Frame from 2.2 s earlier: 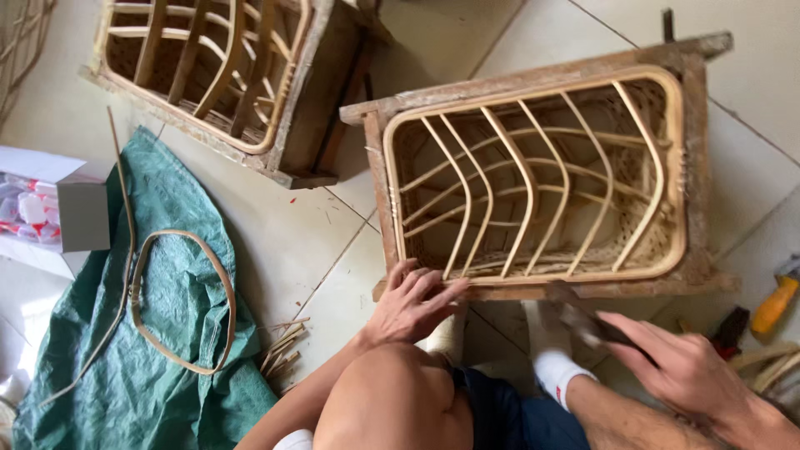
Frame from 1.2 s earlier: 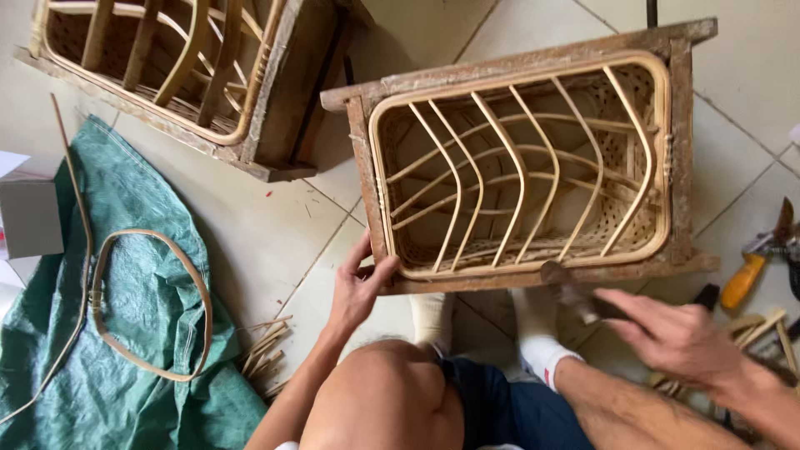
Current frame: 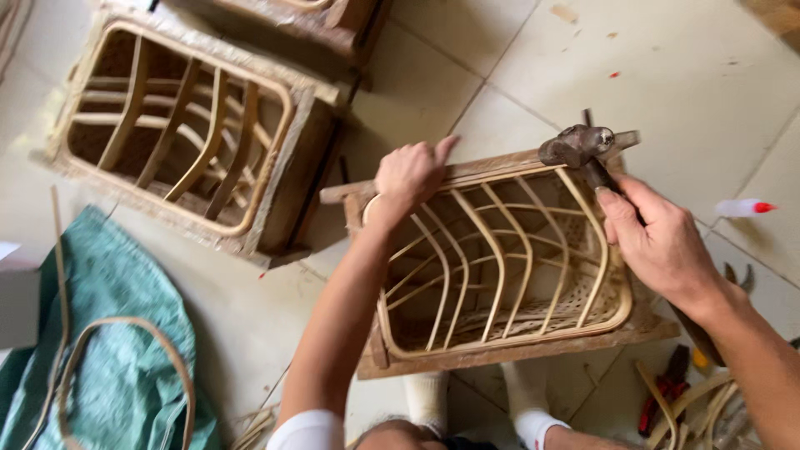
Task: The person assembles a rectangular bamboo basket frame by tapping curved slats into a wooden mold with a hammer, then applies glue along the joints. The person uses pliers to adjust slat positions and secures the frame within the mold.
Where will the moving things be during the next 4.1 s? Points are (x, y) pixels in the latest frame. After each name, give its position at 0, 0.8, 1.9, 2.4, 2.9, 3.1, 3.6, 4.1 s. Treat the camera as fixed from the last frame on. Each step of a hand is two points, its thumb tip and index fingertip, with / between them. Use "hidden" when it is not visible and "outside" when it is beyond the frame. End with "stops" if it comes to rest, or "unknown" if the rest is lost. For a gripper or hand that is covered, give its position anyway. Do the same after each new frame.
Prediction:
wooden mold with bamboo basket frame: (498, 260) (504, 256) (490, 254) (515, 255) (493, 249) (494, 249) (488, 254) (496, 246)
hammer: (609, 188) (545, 178) (653, 162) (654, 202) (669, 346) (667, 313) (656, 280) (644, 395)
left hand: (455, 132)/(427, 166) (449, 134)/(425, 164) (473, 135)/(439, 174) (467, 174)/(472, 156) (425, 362)/(445, 339) (430, 362)/(447, 339) (432, 362)/(433, 331) (431, 356)/(449, 340)
right hand: (608, 198)/(603, 183) (551, 184)/(538, 169) (651, 170)/(635, 178) (663, 210)/(652, 227) (669, 359)/(664, 339) (669, 325)/(661, 305) (661, 287)/(653, 281) (640, 412)/(646, 379)

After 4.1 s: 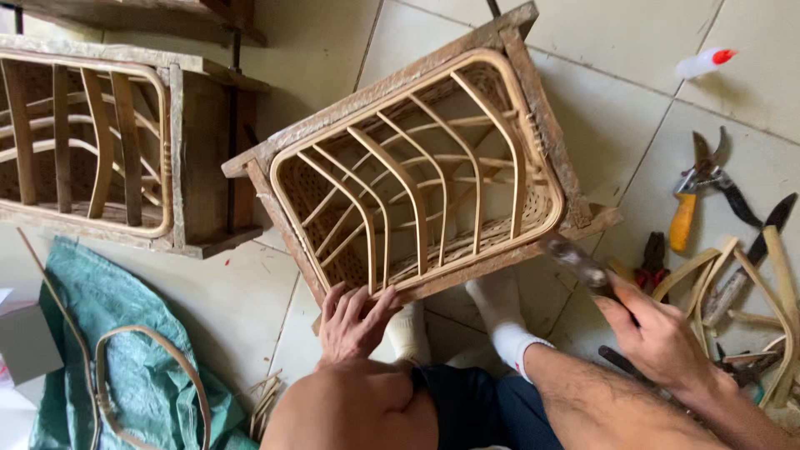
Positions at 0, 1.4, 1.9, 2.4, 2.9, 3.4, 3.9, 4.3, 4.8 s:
wooden mold with bamboo basket frame: (415, 175) (427, 168) (411, 159) (415, 127) (419, 155) (418, 151) (407, 134) (408, 153) (402, 137)
hammer: (606, 288) (575, 124) (530, 7) (625, 140) (599, 56) outside (322, 147) (296, 116) (287, 102)
left hand: (387, 303)/(391, 282) (350, 319)/(359, 325) (334, 252)/(347, 254) (336, 160)/(317, 137) (338, 214)/(326, 194) (341, 220)/(337, 199) (351, 244)/(340, 216) (353, 249)/(340, 219) (365, 263)/(335, 218)
right hand: (604, 305)/(607, 272) (561, 136)/(574, 117) (514, 19)/(550, 23) (598, 134)/(620, 145) (584, 68)/(572, 63) outside/(513, 6) (332, 166)/(307, 137) (301, 123)/(301, 117) (287, 111)/(292, 100)

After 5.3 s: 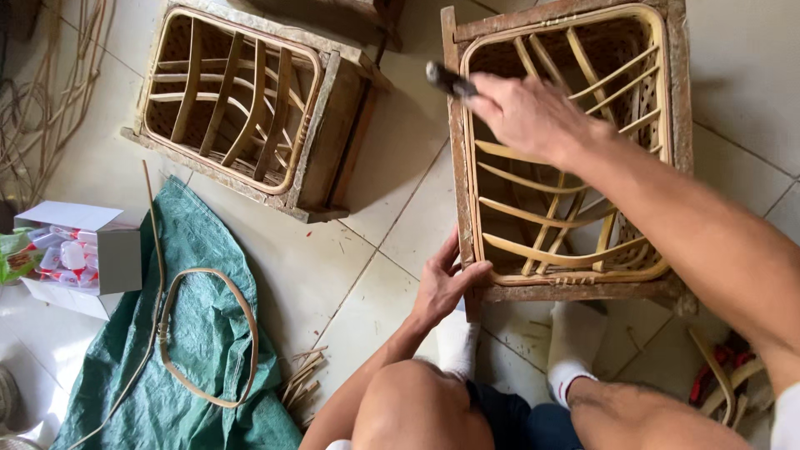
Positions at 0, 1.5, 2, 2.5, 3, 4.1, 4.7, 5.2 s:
wooden mold with bamboo basket frame: (566, 150) (577, 168) (591, 171) (583, 170) (573, 173) (565, 165) (541, 155) (535, 141)
hammer: (472, 91) (745, 409) (665, 389) (661, 381) (669, 387) stops
left hand: (487, 270)/(466, 224) (472, 195)/(470, 190) (492, 302)/(487, 277) (518, 321)/(522, 286) (510, 318)/(516, 284) (472, 280)/(479, 258) (476, 303)/(508, 282) (477, 289)/(510, 273)
right hand: (477, 98)/(484, 111) (677, 406)/(698, 387) (648, 387)/(673, 371) (639, 380)/(666, 363) (669, 378)/(708, 367) outside (742, 376)/(745, 373) (693, 406)/(733, 415)

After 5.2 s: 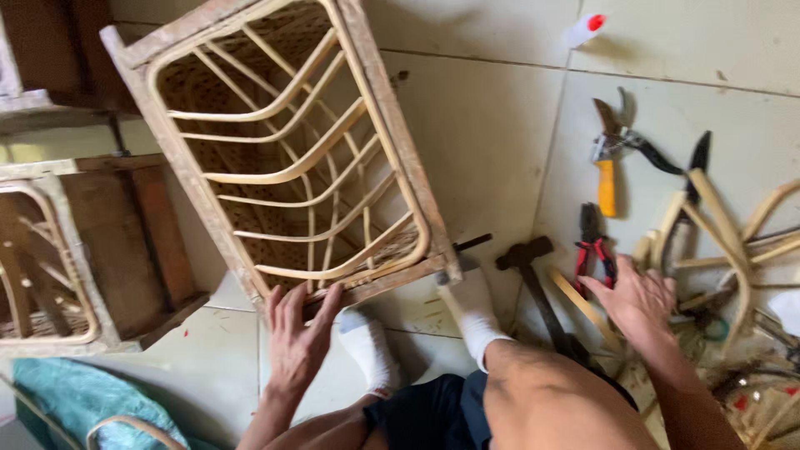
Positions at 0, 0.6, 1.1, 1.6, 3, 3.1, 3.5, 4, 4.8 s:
wooden mold with bamboo basket frame: (288, 144) (313, 151) (315, 146) (320, 143) (317, 146) (314, 144) (315, 141) (306, 142) (319, 135)
red and black pliers: (592, 246) (626, 227) (423, 240) (400, 237) (332, 277) (332, 274) (331, 271) (329, 276) (175, 305)
left hand: (329, 310)/(341, 286) (325, 314)/(334, 285) (329, 312)/(339, 283) (331, 310)/(342, 280) (326, 312)/(331, 283) (326, 312)/(331, 283) (326, 312)/(333, 278) (293, 313)/(250, 290) (286, 298)/(254, 270)
right hand: (586, 284)/(620, 272) (628, 246)/(637, 257) (524, 244)/(471, 215) (510, 248)/(463, 222) (456, 261)/(416, 222) (447, 259)/(432, 226) (443, 254)/(443, 235) (449, 252)/(411, 221) (297, 263)/(298, 242)

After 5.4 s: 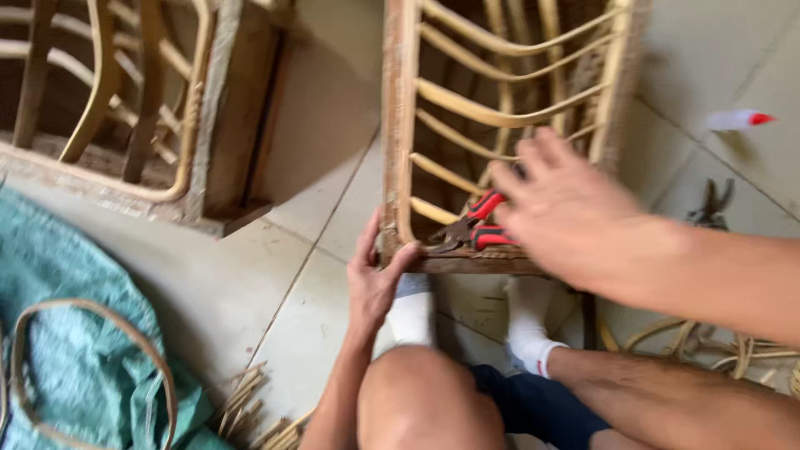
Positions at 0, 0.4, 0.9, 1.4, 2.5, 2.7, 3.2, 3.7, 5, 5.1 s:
wooden mold with bamboo basket frame: (506, 106) (495, 110) (488, 118) (485, 127) (503, 125) (505, 122) (508, 125) (505, 125) (497, 129) (496, 128)
red and black pliers: (482, 222) (697, 275) (625, 228) (617, 228) stops
small glue bottle with red nozzle: (738, 120) (738, 120) (738, 120) (741, 131) outside outside outside outside outside outside
left hand: (411, 247)/(383, 209) (452, 281)/(448, 241) (448, 281)/(445, 235) (450, 288)/(441, 245) (410, 126)/(370, 68) (412, 125)/(371, 65) (412, 130)/(372, 69) (413, 130)/(374, 67) (417, 127)/(375, 60) (417, 126)/(373, 60)
right hand: (544, 235)/(521, 207) (657, 300)/(650, 301) (593, 256)/(598, 254) (682, 123)/(730, 115) outside outside outside outside outside (672, 33)/outside

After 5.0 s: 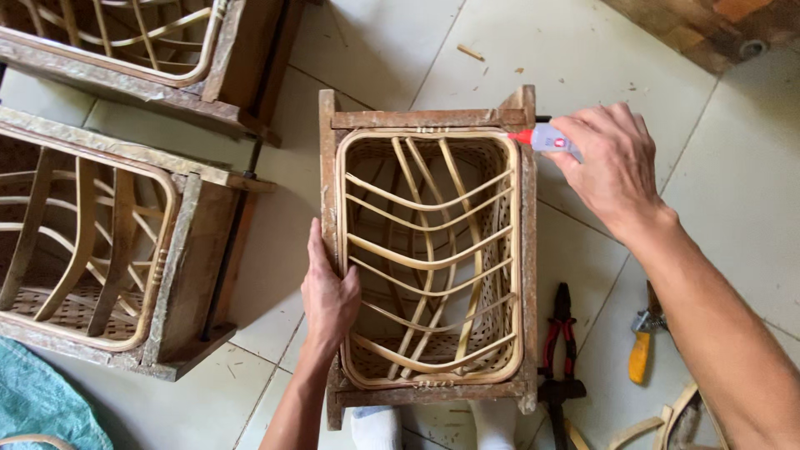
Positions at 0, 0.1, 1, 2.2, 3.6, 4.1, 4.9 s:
wooden mold with bamboo basket frame: (429, 256) (428, 255) (427, 254) (426, 249) (427, 250) (436, 240) (433, 240)
small glue bottle with red nozzle: (545, 139) (563, 163) (537, 246) (532, 288) (531, 387) (565, 411) (552, 385)
left hand: (351, 268)/(308, 218) (351, 267)/(308, 218) (349, 264)/(304, 217) (351, 265)/(313, 218) (357, 287)/(327, 239) (378, 399)/(332, 353) (370, 399)/(328, 352)
right hand: (549, 154)/(557, 129) (551, 184)/(567, 155) (531, 243)/(536, 249) (536, 288)/(522, 295) (538, 390)/(518, 392) (559, 433)/(570, 395) (564, 401)/(561, 371)

